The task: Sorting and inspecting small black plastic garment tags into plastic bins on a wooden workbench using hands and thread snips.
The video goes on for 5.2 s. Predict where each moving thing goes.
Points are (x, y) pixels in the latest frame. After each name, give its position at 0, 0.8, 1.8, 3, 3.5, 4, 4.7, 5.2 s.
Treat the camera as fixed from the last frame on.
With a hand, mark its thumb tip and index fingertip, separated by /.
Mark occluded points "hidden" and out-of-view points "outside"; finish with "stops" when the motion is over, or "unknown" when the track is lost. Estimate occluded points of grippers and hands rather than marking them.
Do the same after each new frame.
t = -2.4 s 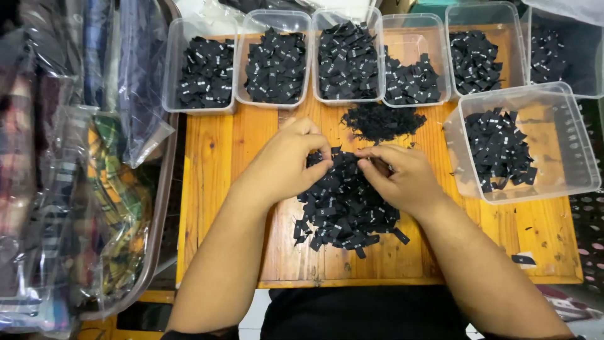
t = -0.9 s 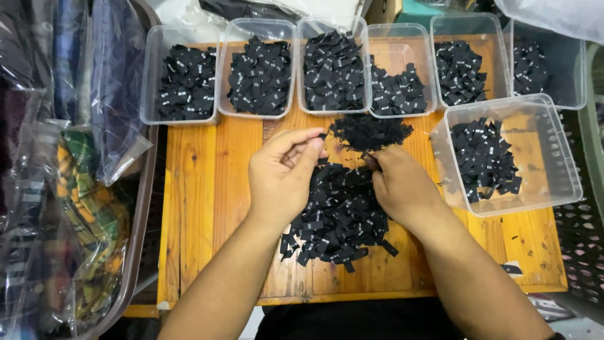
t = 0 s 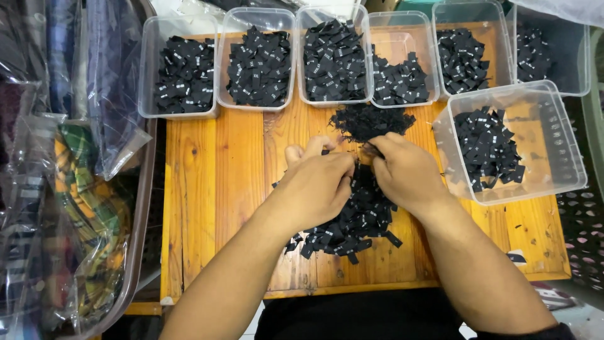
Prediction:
black thread snips: (372, 150) (368, 159) hidden (361, 156) stops
left hand: (342, 182)/(347, 183) (338, 188)/(341, 188) (343, 149)/(341, 138) (347, 150)/(352, 144) stops
right hand: (379, 156)/(370, 147) (370, 162)/(358, 157) (384, 145)/(365, 137) (366, 158)/(354, 165) (366, 158)/(355, 171) (366, 159)/(358, 176) (364, 153)/(363, 176) (366, 157)/(363, 178)

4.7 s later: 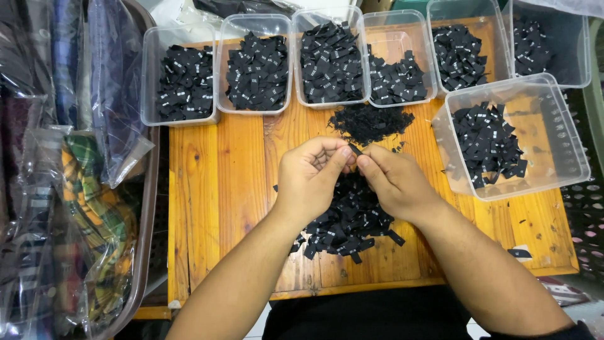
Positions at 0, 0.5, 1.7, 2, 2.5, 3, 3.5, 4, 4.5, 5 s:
black thread snips: (358, 152) (359, 154) (384, 135) (392, 154) (378, 164) (392, 156) (391, 155) (367, 154) (359, 158) (360, 159)
left hand: (346, 149)/(352, 146) (348, 151)/(353, 148) (340, 150)/(352, 141) (332, 146)/(348, 136) (335, 149)/(349, 134) (356, 164)/(358, 145) (351, 159)/(352, 153) (338, 151)/(343, 147) (345, 156)/(350, 149) (346, 157)/(351, 151)
right hand: (363, 154)/(362, 177) (364, 157)/(362, 179) (382, 142)/(366, 145) (369, 150)/(366, 143) (351, 168)/(356, 151) (365, 153)/(365, 148) (364, 158)/(366, 150) (373, 156)/(354, 165) (362, 162)/(357, 174) (361, 162)/(359, 177)

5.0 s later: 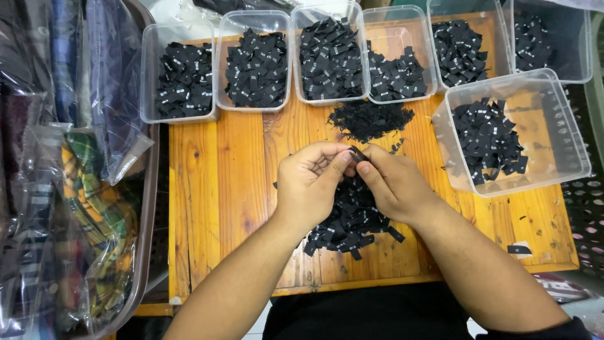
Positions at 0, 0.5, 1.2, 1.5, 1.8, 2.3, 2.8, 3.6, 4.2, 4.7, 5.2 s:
black thread snips: (361, 156) (360, 155) (358, 157) (358, 155) (359, 156) (358, 149) (389, 148) (392, 158) (399, 161) (467, 162) (512, 157)
small black garment tag: (350, 151) (351, 151) (350, 152) (350, 151) (351, 151) (352, 148) (348, 150) (363, 167) (360, 159) (432, 135) hidden
left hand: (346, 154)/(352, 147) (348, 155)/(352, 148) (348, 155)/(352, 148) (347, 153)/(351, 146) (349, 154)/(354, 147) (350, 150)/(354, 143) (339, 156)/(350, 141) (350, 152)/(364, 157) (300, 130)/(302, 105) (284, 145)/(308, 132) (309, 145)/(316, 149)
right hand: (362, 159)/(360, 174) (363, 157)/(360, 174) (363, 157)/(363, 176) (362, 160)/(363, 174) (360, 158)/(363, 174) (361, 155)/(364, 170) (368, 144)/(365, 140) (372, 171)/(364, 164) (362, 166)/(363, 163) (440, 145)/(440, 152) (481, 150)/(501, 162)

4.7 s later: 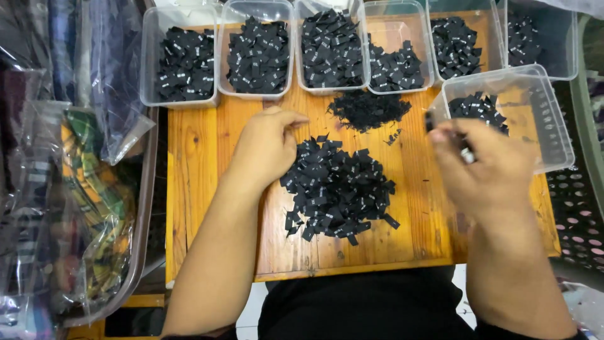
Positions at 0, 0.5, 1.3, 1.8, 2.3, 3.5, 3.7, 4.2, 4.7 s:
black thread snips: (462, 147) (503, 146) (366, 147) (377, 153) (361, 162) (395, 144) (396, 146) (375, 145) (360, 148)
small black garment tag: hidden hidden (317, 140) (349, 153) (351, 154) (363, 150) (363, 149) (349, 137) (353, 142)
left hand: (285, 130)/(309, 119) (310, 131)/(316, 134) (309, 139)/(311, 135) (341, 145)/(343, 138) (352, 148)/(349, 136) (359, 150)/(360, 144) (360, 149)/(362, 140) (346, 139)/(351, 132) (350, 143)/(354, 139)
right hand: (437, 131)/(436, 138) (474, 138)/(492, 151) (358, 150)/(353, 138) (353, 164)/(353, 154) (348, 155)/(355, 149) (365, 153)/(369, 142) (366, 151)/(368, 145) (383, 143)/(358, 155) (366, 153)/(360, 165)

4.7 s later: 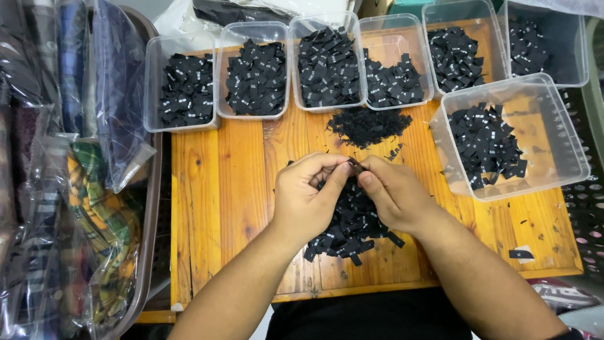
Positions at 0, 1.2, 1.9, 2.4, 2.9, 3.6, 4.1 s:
black thread snips: (358, 167) (357, 168) (378, 161) (392, 156) (391, 157) (498, 121) (401, 158)
small black garment tag: (349, 162) (349, 163) (348, 147) (344, 154) (356, 160) hidden hidden
left hand: (346, 164)/(349, 160) (347, 162)/(351, 167) (344, 153)/(350, 146) (333, 151)/(348, 143) (329, 152)/(354, 148) (280, 164)/(296, 157) (308, 161)/(316, 153)
right hand: (364, 172)/(359, 184) (365, 169)/(362, 187) (375, 144)/(368, 171) (369, 156)/(368, 152) (365, 160)/(366, 154) (492, 128)/(501, 139) (379, 153)/(374, 141)

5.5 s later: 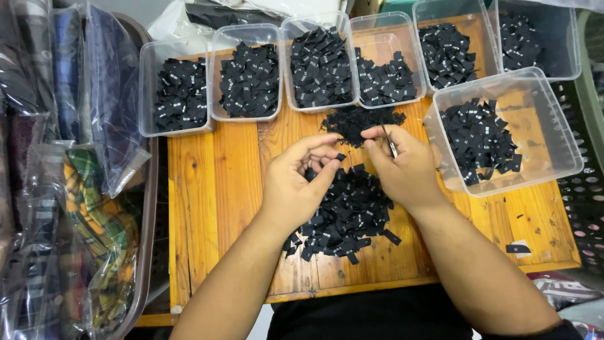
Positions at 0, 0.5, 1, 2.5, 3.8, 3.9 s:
black thread snips: (391, 144) (381, 158) (388, 151) (347, 164) hidden hidden
left hand: (336, 162)/(335, 135) (343, 165)/(341, 140) (340, 159)/(342, 149) (336, 163)/(336, 157) (333, 156)/(336, 150) (331, 154)/(339, 147)
right hand: (368, 142)/(367, 136) (352, 164)/(353, 155) (356, 153)/(359, 147) (354, 165)/(352, 181) (365, 146)/(352, 163) (370, 145)/(352, 154)

